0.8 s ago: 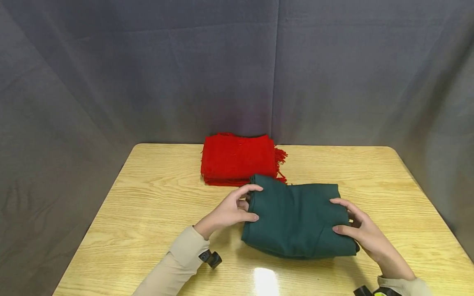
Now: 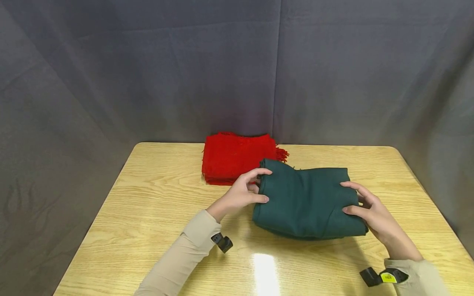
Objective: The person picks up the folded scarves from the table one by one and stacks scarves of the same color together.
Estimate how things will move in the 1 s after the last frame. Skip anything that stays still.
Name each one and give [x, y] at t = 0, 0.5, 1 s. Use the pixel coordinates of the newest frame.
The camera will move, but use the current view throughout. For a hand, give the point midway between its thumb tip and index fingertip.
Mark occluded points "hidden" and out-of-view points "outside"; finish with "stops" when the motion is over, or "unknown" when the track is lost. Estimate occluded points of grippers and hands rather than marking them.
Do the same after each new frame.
folded dark green scarf: [308, 202] [314, 190] [322, 179]
left hand: [269, 184] [276, 174] [283, 164]
right hand: [335, 192] [342, 181] [349, 172]

